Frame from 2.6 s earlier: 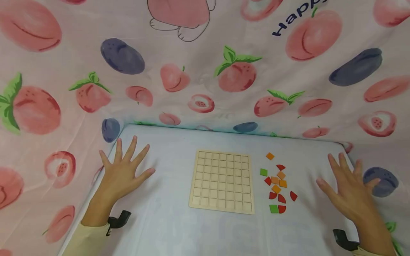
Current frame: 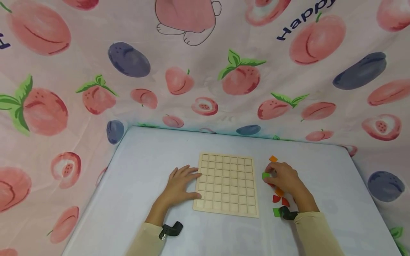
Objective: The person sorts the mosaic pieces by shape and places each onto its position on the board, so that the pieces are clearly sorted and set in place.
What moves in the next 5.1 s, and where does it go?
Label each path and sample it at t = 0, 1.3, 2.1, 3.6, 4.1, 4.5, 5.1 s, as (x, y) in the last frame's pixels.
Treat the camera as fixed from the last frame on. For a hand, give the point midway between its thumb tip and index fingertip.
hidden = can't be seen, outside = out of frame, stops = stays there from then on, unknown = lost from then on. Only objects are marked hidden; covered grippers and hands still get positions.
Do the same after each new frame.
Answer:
green square tile: (266, 176) (228, 168) (207, 167) (205, 170) stops
right hand: (265, 176) (230, 166) (210, 165) (207, 168) (207, 168) (207, 168) (211, 167)

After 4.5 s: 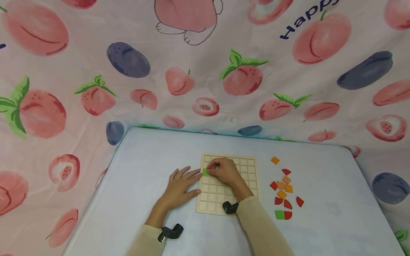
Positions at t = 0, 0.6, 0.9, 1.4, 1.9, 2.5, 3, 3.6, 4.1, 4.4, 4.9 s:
pale orange square tile: (281, 185) (281, 185) (281, 185) (281, 185) (281, 185) (281, 185) (280, 185) (280, 185) (279, 184) (273, 182) (256, 180)
right hand: (208, 170) (212, 169) (222, 168) (243, 168) (272, 171) (281, 181) (279, 184) (280, 185) (279, 182) (273, 180) (258, 178)

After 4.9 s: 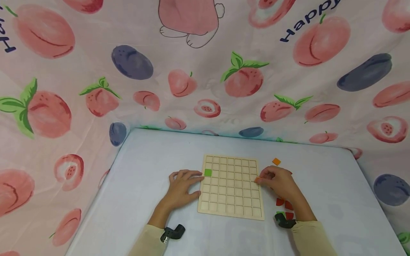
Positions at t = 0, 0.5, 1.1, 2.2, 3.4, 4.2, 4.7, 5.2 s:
pale orange square tile: (258, 181) (239, 177) (222, 173) (215, 173) stops
right hand: (259, 179) (240, 176) (224, 171) (216, 170) (216, 171) (217, 173) (224, 171) (253, 169)

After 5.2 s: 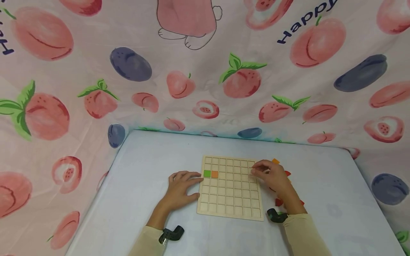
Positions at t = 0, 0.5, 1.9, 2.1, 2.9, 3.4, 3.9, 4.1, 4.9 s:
orange square tile: (276, 161) (275, 162) (274, 165) (270, 166) (249, 169) (240, 170) (233, 171) (230, 171) (223, 174)
right hand: (252, 169) (273, 163) (274, 165) (270, 166) (248, 169) (239, 171) (232, 172) (229, 172) (223, 174)

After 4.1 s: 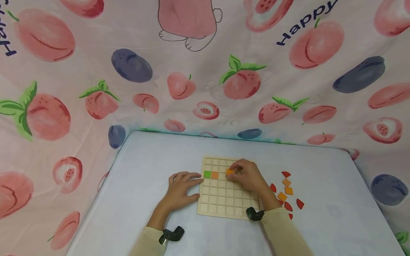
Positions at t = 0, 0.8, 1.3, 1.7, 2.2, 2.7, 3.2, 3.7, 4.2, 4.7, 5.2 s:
orange square tile: (230, 172) (223, 174) stops
right hand: (229, 173) (223, 175) (223, 175) (222, 176) (223, 173) (224, 174) (236, 172) (269, 175) (284, 186) stops

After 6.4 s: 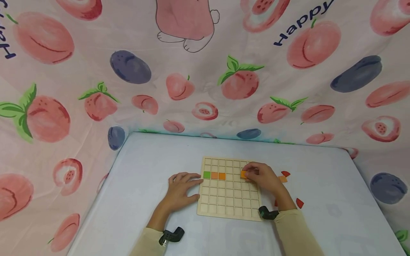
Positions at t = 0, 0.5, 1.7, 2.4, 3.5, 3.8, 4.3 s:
orange square tile: (244, 174) (234, 174) (229, 176) stops
right hand: (245, 172) (236, 173) (232, 175) (232, 176) (240, 175) (258, 170) (279, 175)

